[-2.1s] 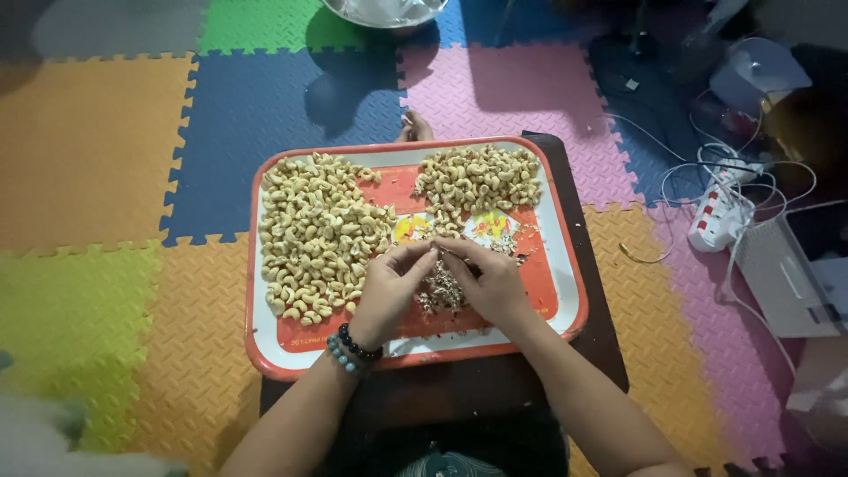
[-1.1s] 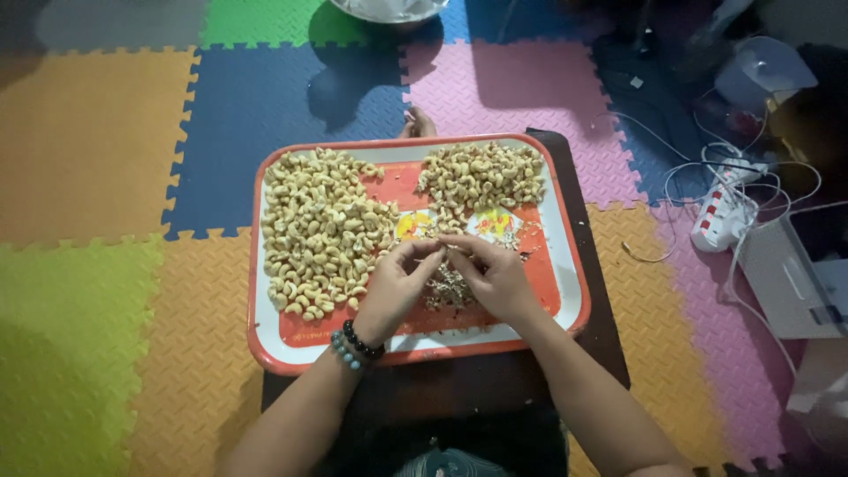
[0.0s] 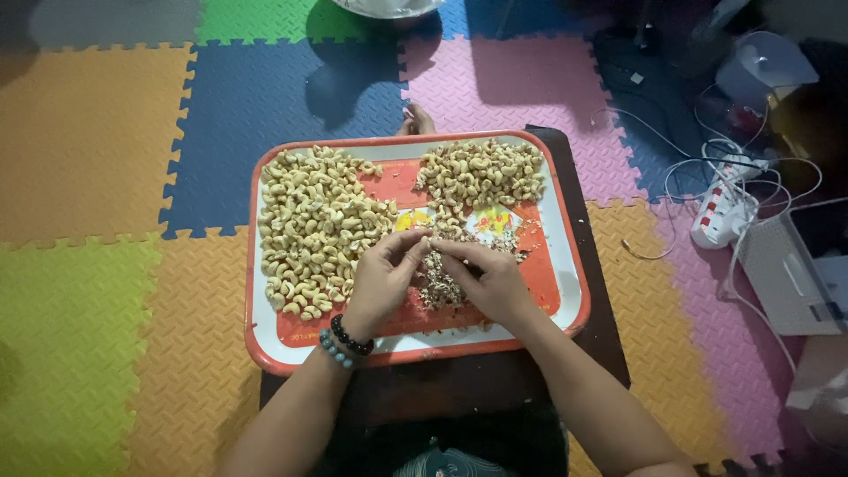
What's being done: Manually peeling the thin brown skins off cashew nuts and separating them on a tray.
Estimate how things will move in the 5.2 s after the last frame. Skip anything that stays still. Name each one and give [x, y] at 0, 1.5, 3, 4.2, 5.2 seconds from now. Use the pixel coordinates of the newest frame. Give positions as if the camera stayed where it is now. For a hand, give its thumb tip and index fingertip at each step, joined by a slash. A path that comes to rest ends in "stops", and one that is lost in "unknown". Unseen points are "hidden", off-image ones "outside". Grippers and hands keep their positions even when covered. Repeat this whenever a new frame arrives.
small black-handled peeling knife: [466, 264] [468, 265] [470, 262] [537, 285] [545, 262]
right hand: [446, 255]/[434, 239] [444, 261]/[437, 237] [443, 261]/[434, 234] [451, 248]/[433, 234] [464, 236]/[453, 203]

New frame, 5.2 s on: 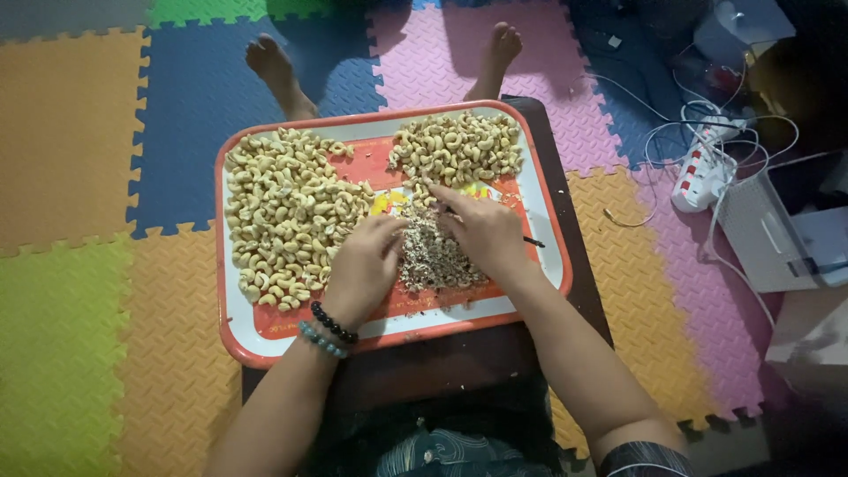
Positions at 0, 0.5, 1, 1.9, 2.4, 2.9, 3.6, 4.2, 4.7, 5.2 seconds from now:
small black-handled peeling knife: [530, 241] [469, 224] [479, 231] [464, 243] [463, 243] [531, 262] [463, 243] stops
left hand: [401, 240]/[411, 224] [427, 239]/[432, 227] [412, 227]/[417, 215] [418, 234]/[423, 213] [416, 229]/[423, 210] [419, 233]/[425, 218] [410, 227]/[422, 217] [410, 229]/[423, 224] [413, 233]/[408, 212] [422, 238]/[413, 222]
right hand: [447, 219]/[435, 185] [433, 236]/[439, 190] [454, 219]/[437, 198] [437, 240]/[426, 215] stops

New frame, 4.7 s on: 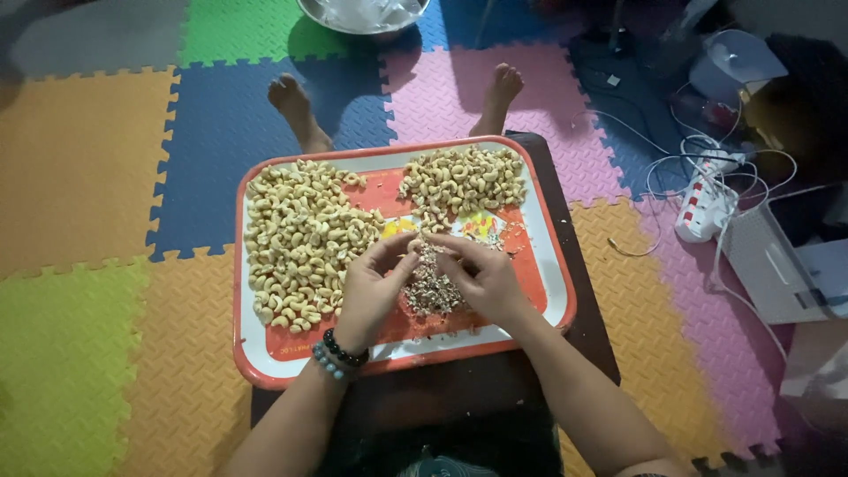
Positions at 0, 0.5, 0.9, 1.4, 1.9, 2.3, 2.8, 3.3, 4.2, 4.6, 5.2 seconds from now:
small black-handled peeling knife: [465, 264] [464, 264] [463, 263] [479, 245] [462, 229] [517, 244] [447, 232] [477, 256] [461, 269] [459, 256] [458, 267]
left hand: [417, 255]/[413, 234] [426, 259]/[417, 244] [431, 260]/[418, 246] [413, 250]/[406, 233] [394, 238]/[384, 207] [407, 250]/[403, 223] [416, 250]/[413, 229] [408, 244]/[408, 238] [421, 253]/[416, 248] stops
right hand: [442, 256]/[430, 235] [441, 257]/[427, 237] [442, 262]/[428, 238] [459, 239]/[449, 214] [455, 235]/[440, 200] [438, 225]/[421, 200] [409, 245]/[420, 202] [456, 247]/[440, 229] [438, 256]/[422, 238] stops

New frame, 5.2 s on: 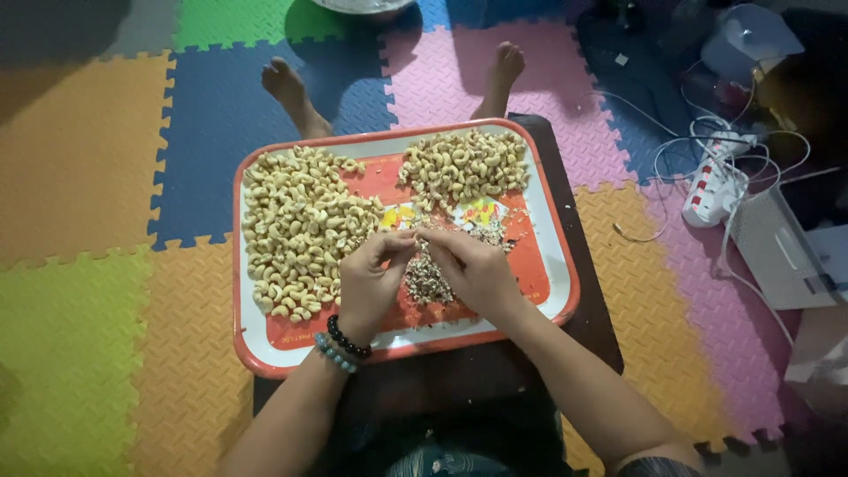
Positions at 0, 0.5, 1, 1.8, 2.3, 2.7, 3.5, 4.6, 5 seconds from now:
small black-handled peeling knife: [457, 261] [522, 283] [457, 260] [457, 259] [462, 260] [465, 256] [479, 213] [461, 255] [462, 250]
left hand: [416, 247]/[412, 244] [415, 247]/[416, 247] [418, 250]/[416, 247] [416, 241]/[413, 235] [420, 241]/[416, 237] [421, 240]/[417, 239] [369, 217]/[354, 203] [411, 241]/[411, 232] [416, 243]/[417, 235]
right hand: [434, 244]/[416, 227] [437, 246]/[420, 234] [437, 253]/[420, 231] [435, 249]/[424, 227] [437, 248]/[426, 226] [444, 243]/[431, 227] [471, 222]/[459, 184] [435, 247]/[426, 224] [438, 243]/[426, 229]

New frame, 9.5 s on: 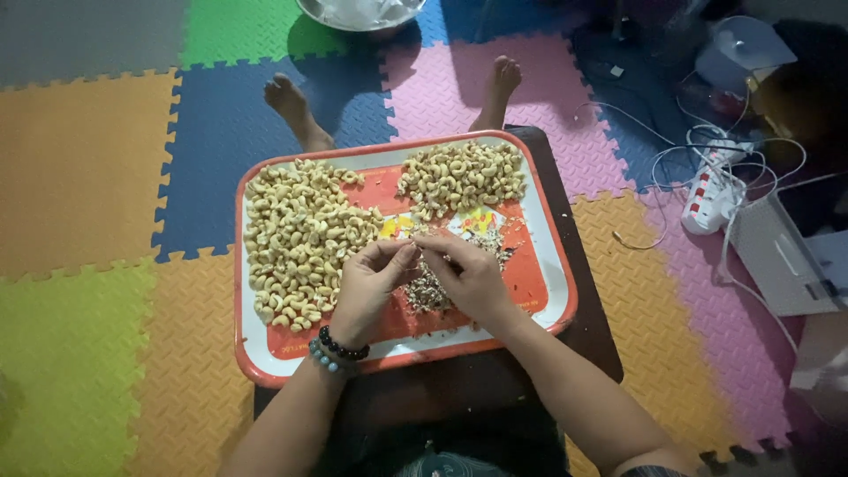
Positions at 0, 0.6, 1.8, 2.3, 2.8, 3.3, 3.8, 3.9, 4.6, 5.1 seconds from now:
small black-handled peeling knife: [452, 262] [455, 263] [460, 256] [459, 255] [459, 256] [460, 256] [459, 259] [462, 254] [482, 237] [516, 261]
left hand: [411, 247]/[413, 245] [412, 248]/[411, 235] [415, 244]/[418, 233] [416, 247]/[420, 233] [417, 251]/[417, 235] [417, 253]/[416, 228] [416, 251]/[420, 235] [419, 251]/[421, 235] [372, 233]/[358, 207] [447, 297]/[449, 290]
right hand: [426, 250]/[416, 239] [430, 249]/[418, 238] [435, 246]/[423, 237] [438, 247]/[423, 232] [433, 246]/[420, 234] [436, 253]/[427, 232] [433, 246]/[424, 238] [439, 245]/[428, 235] [466, 230]/[453, 203] [429, 238]/[430, 229]

